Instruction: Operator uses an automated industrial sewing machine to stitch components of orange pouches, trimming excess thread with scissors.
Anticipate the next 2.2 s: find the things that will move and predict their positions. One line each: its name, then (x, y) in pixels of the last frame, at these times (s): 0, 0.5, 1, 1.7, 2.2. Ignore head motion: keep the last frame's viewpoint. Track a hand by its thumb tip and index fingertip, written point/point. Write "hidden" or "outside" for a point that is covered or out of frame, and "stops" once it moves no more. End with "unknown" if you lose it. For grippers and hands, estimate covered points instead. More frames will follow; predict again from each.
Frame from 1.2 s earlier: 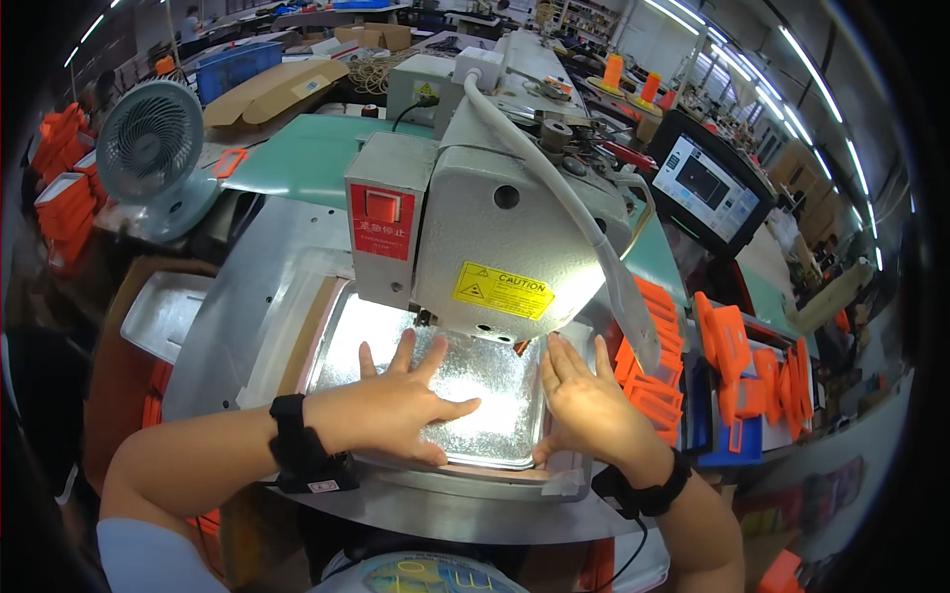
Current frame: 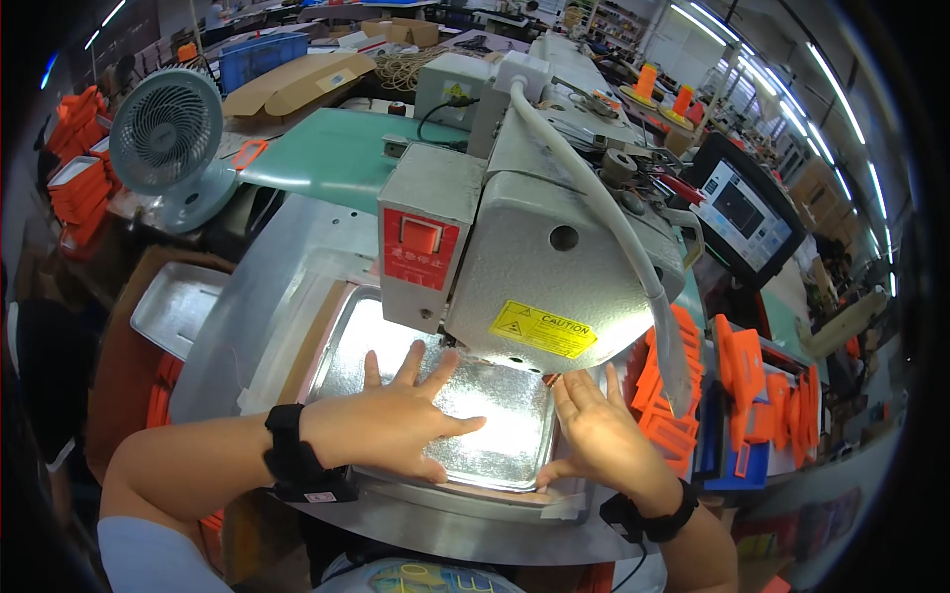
silver foil pouch panel in sewing template: (442, 400) (411, 389) (419, 362) (456, 375) (491, 383)
left hand: (439, 479)/(477, 424) (402, 471)/(443, 416) (407, 436)/(446, 383) (418, 373)/(426, 344) (470, 392)/(455, 349)
right hand: (541, 483)/(562, 378) (503, 478)/(535, 374) (510, 445)/(528, 376) (559, 380)/(549, 333) (568, 355)/(546, 309)

